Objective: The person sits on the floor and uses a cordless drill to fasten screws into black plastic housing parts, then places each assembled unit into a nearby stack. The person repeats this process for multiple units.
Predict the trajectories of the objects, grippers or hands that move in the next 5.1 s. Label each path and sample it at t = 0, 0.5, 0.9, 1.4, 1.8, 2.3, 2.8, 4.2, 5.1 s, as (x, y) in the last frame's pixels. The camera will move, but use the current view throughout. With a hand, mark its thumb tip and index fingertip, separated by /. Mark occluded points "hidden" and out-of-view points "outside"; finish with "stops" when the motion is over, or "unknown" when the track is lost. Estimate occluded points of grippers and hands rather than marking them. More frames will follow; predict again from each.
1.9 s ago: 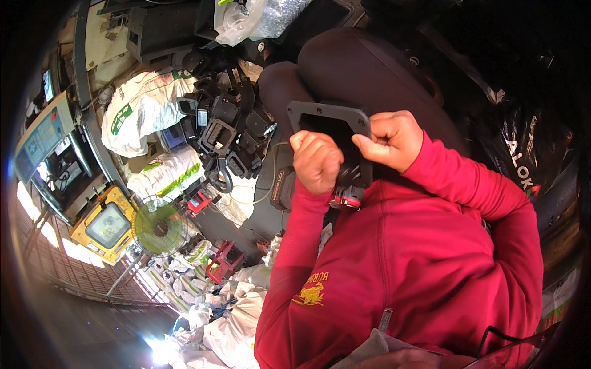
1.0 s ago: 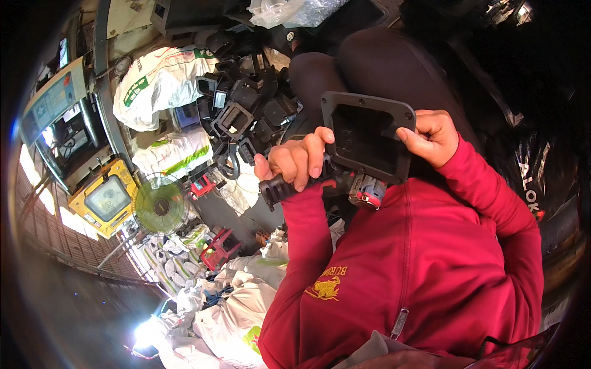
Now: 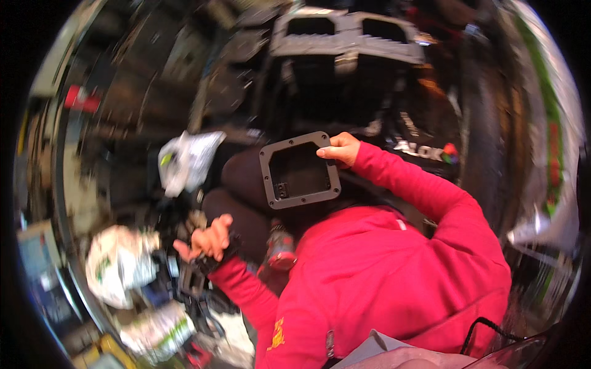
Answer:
black plastic housing without grip: (299, 171) (439, 101) (416, 78) (417, 84) (417, 84) (417, 84) hidden hidden hidden
black ribbed handle grip: (219, 254) (238, 230) (246, 232) (305, 164) hidden hidden hidden hidden hidden
left hand: (197, 225)/(222, 245) (206, 199)/(238, 223) (210, 204)/(242, 226) (297, 129)/(312, 148) (345, 155)/(342, 146) (223, 245)/(222, 239) (219, 262)/(221, 261) (228, 256)/(230, 254) (229, 261)/(232, 260)
right hand: (320, 152)/(323, 160) (445, 106)/(440, 114) (421, 78)/(423, 92) (441, 107)/(435, 109) (453, 120)/(445, 109) (370, 137)/(371, 139) (364, 136)/(367, 138) (365, 151)/(364, 152) (360, 141)/(362, 142)

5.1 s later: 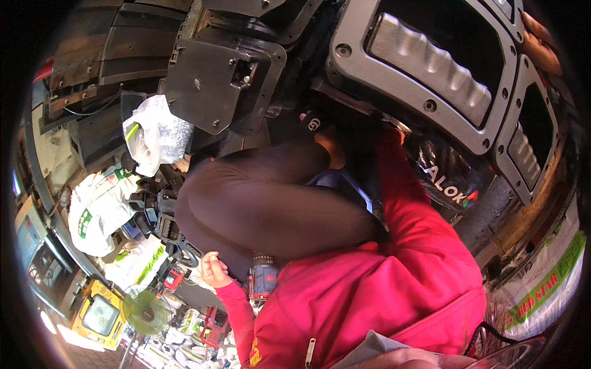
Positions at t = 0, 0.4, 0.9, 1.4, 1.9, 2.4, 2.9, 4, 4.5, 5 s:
grey and red cordless drill: (262, 278) (262, 278) (262, 278) (262, 278) (262, 278) (262, 278) (269, 278) (230, 334) (238, 332) (232, 332)
black plastic housing with ribbed grip: (528, 131) (528, 131) (528, 131) (528, 131) (529, 136) (553, 157) (296, 206) (258, 261) stops
bunch of small screws: hidden hidden hidden (355, 166) hidden hidden hidden (286, 263) (278, 275) (289, 273)
left hand: (210, 256)/(214, 253) (210, 255)/(214, 252) (210, 247)/(214, 244) (220, 233)/(220, 228) (250, 227)/(243, 216) (256, 230)/(249, 218) (273, 266)/(260, 247) (242, 318)/(221, 293) (253, 311)/(233, 299) (242, 313)/(225, 300)
right hand: (383, 116)/(385, 118) (385, 110)/(387, 111) (377, 125)/(376, 126) (353, 165)/(340, 160) (480, 162)/(521, 132) (562, 171)/(570, 172) (324, 189)/(316, 187) (283, 240)/(256, 245) (274, 270)/(245, 254) (272, 264)/(258, 258)

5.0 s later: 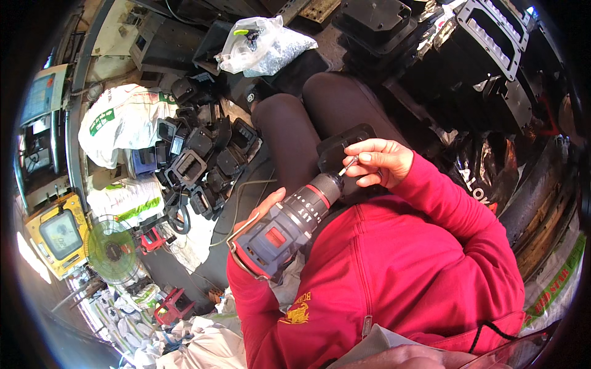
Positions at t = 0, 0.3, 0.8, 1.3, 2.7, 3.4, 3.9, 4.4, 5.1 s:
grey and red cordless drill: (284, 227) (283, 232) (276, 219) (295, 187) (318, 173) (317, 217) (306, 226) (296, 231) (294, 247)
black plastic housing with ribbed grip: (345, 154) (345, 154) (345, 154) (350, 164) (353, 165) (347, 155) stops
bunch of small screws: (377, 172) hidden hidden hidden hidden (385, 163) (380, 168) (382, 170) (384, 172)
left hand: (287, 227)/(281, 193) (285, 229)/(282, 196) (275, 232)/(273, 184) (306, 228)/(296, 166) (318, 200)/(319, 164) (322, 230)/(312, 182) (305, 229)/(303, 189) (301, 235)/(302, 201) (290, 244)/(299, 212)
right hand: (364, 156)/(348, 150) (364, 167)/(350, 167) (386, 112)/(381, 125) (360, 127)/(370, 142) (354, 130)/(371, 144) (390, 128)/(353, 144) (382, 135)/(352, 150) (373, 170)/(360, 163) (370, 191)/(354, 183)

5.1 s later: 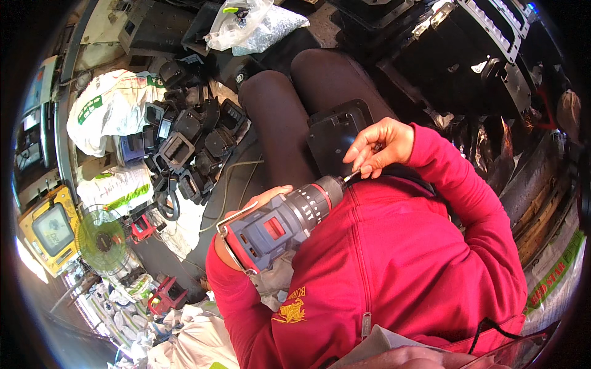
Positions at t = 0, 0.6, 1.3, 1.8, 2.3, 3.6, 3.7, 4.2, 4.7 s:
grey and red cordless drill: (279, 224) (297, 236) (314, 226) (324, 216) (296, 223) (292, 214) (292, 214) (297, 221) (268, 186)
bunch of small screws: (378, 148) hidden hidden hidden (411, 133) hidden hidden hidden hidden
left hand: (277, 223)/(287, 189) (296, 244)/(290, 205) (317, 249)/(310, 193) (332, 237)/(322, 186) (288, 215)/(295, 188) (301, 216)/(293, 178) (300, 217)/(292, 180) (303, 229)/(291, 184) (286, 210)/(277, 157)
right hand: (363, 167)/(346, 159) (365, 134)/(373, 155) (364, 133)/(363, 149) (365, 123)/(370, 147) (403, 107)/(380, 120) (374, 139)/(365, 141) (374, 140)/(365, 142) (369, 143)/(362, 148) (355, 98)/(358, 103)

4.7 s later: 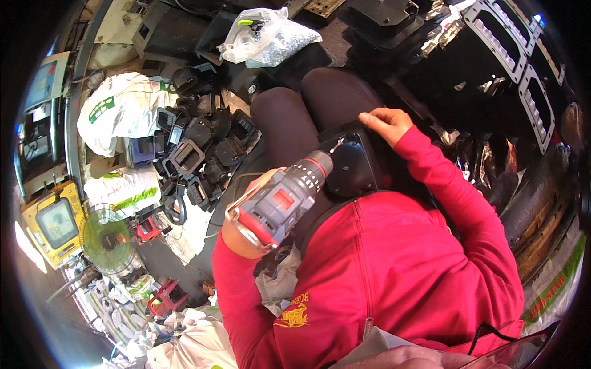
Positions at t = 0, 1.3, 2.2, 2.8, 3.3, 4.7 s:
grey and red cordless drill: (280, 201) (291, 194) (316, 210) (297, 212) (302, 210) (318, 239)
black plastic housing with ribbed grip: (351, 161) (346, 162) (339, 152) (339, 152) (339, 152) (348, 160)
left hand: (296, 224)/(289, 174) (297, 198)/(299, 165) (315, 223)/(313, 182) (298, 218)/(298, 189) (295, 224)/(293, 184) (317, 256)/(313, 210)
right hand: (364, 117)/(367, 122) (346, 123)/(357, 130) (400, 100)/(356, 111) (374, 141)/(360, 140) (370, 136)/(360, 139) (375, 147)/(370, 159)

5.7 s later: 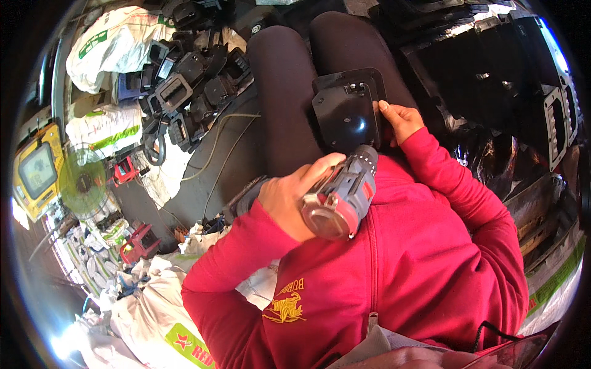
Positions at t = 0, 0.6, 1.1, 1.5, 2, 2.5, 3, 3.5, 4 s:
grey and red cordless drill: (342, 195) (315, 162) (289, 153) stops
black plastic housing with ribbed grip: (349, 112) (372, 76) (265, 114) (235, 109) (228, 105) (195, 119) (188, 116) (186, 148) (189, 147)
left hand: (330, 207)/(337, 161) (315, 190)/(306, 139) (256, 112)/(256, 93) (225, 113)/(226, 89) (221, 122)/(222, 99) (171, 138)/(154, 106) (168, 135)/(172, 124) (165, 143)/(181, 122) (164, 143)/(182, 121)
right hand: (380, 103)/(373, 115) (406, 77)/(398, 83) (326, 135)/(306, 119) (348, 91)/(345, 82) (329, 99)/(326, 88) (331, 94)/(327, 85) (339, 89)/(337, 84) stops

